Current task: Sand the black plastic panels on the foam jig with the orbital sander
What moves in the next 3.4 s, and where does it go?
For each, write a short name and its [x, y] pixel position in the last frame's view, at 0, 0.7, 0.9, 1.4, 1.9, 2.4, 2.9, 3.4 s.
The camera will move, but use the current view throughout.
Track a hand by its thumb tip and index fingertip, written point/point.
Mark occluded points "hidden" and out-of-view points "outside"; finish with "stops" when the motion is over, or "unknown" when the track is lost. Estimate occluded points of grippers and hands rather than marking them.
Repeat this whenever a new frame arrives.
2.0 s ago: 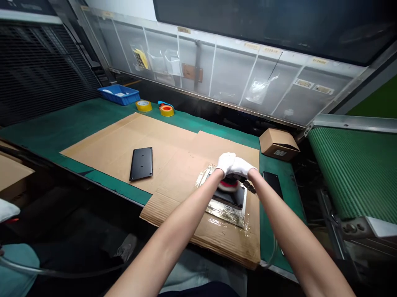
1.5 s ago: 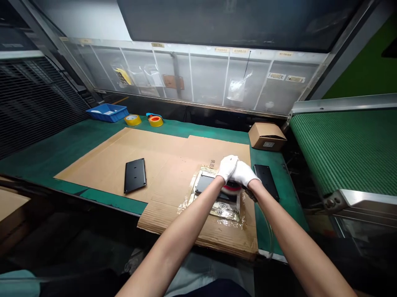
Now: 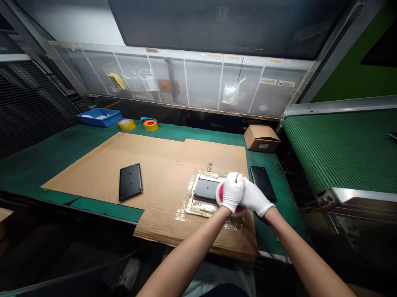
orbital sander with red pad: [231, 195] [201, 196] [205, 199] [221, 200] [221, 199] [209, 196] [216, 192] [218, 190]
left hand: [239, 172]/[241, 178] [195, 172]/[199, 175] [197, 175]/[202, 178] [221, 183]/[226, 186] [218, 178]/[222, 181] [203, 172]/[207, 174] [212, 169]/[217, 172] [212, 165]/[217, 169]
right hand: [235, 189]/[234, 180] [197, 189]/[195, 180] [199, 191]/[197, 183] [222, 197]/[220, 187] [217, 194]/[216, 185] [202, 188]/[201, 178] [212, 186]/[216, 176] [213, 181]/[215, 172]

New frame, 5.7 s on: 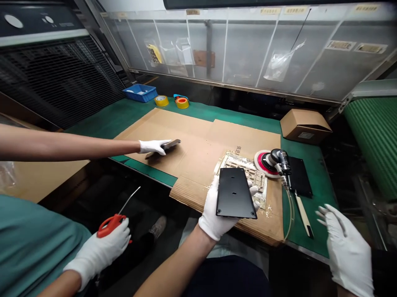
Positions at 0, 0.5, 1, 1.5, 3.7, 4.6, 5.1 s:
black plastic panel: [235, 193] [231, 194] [231, 197] hidden [164, 143] [166, 150] [166, 150]
black plastic panel: hidden hidden hidden hidden outside [230, 215] [227, 224]
cream-handled trimming knife: [303, 214] [303, 214] [303, 214] [303, 214] [303, 214] [315, 211] hidden
left hand: [222, 175]/[245, 177] [215, 176]/[240, 178] [214, 177]/[237, 178] unknown
right hand: [327, 215]/[324, 206] [311, 213]/[313, 207] [305, 212]/[308, 206] [303, 213]/[307, 207] outside [308, 217]/[310, 214] unknown

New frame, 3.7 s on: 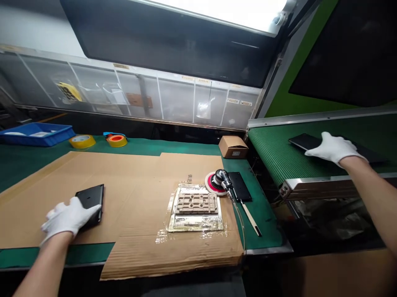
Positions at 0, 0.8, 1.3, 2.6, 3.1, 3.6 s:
black plastic panel: [91, 205] [95, 212] stops
black plastic panel: [310, 144] [186, 266] [186, 280] [186, 296] [176, 245] [203, 206]
cream-handled trimming knife: [251, 219] [259, 216] hidden [215, 290] [261, 221] hidden
left hand: [99, 194]/[102, 203] [178, 269]/[199, 248] [182, 270]/[188, 259] [184, 281]/[190, 270] [179, 223]/[180, 212] [205, 204]/[208, 197]
right hand: [304, 147]/[316, 139] [257, 223]/[259, 220] unknown

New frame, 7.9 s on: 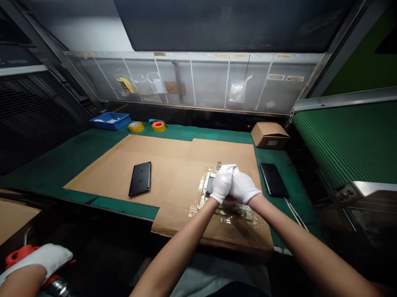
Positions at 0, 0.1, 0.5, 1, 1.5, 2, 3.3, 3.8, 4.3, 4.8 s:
orbital sander with red pad: [231, 192] [235, 186] [236, 179] [209, 185] [243, 183] [219, 183] [242, 188] [239, 179] [213, 177] [238, 189]
left hand: [231, 167]/[237, 165] [232, 165]/[236, 161] [190, 184]/[192, 180] [185, 193]/[186, 188] stops

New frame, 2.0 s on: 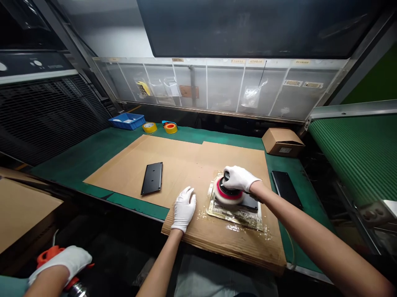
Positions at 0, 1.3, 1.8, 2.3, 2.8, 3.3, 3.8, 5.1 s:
orbital sander with red pad: [229, 188] [254, 195] [250, 186] [224, 181] [249, 196] [222, 191] [229, 202] [249, 199]
right hand: [226, 179]/[226, 175] [253, 191]/[254, 187] [248, 181]/[248, 176] [221, 179]/[220, 172] [247, 191]/[247, 186] [221, 187]/[222, 183] [235, 199]/[231, 191] [249, 195]/[250, 188]

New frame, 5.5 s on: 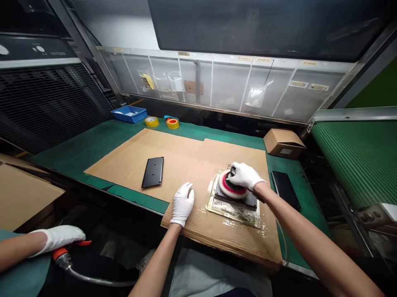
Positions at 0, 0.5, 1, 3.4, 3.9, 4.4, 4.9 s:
orbital sander with red pad: [233, 184] [243, 186] [235, 183] [256, 176] stops
black plastic panel: [239, 196] [239, 196] [239, 196] [214, 211] [182, 180] [167, 168] [172, 176]
black plastic panel: hidden hidden hidden hidden hidden [283, 195] [229, 229]
cream-handled trimming knife: [309, 238] [309, 238] [309, 238] [309, 238] [309, 238] [309, 238] [307, 228]
left hand: [191, 191]/[192, 186] [192, 191]/[193, 185] [192, 191]/[193, 185] [205, 197]/[219, 188] [180, 173]/[187, 171] [182, 175]/[174, 166] [207, 208]/[245, 213]
right hand: [231, 179]/[232, 175] [239, 180]/[239, 173] [232, 177]/[231, 172] unknown

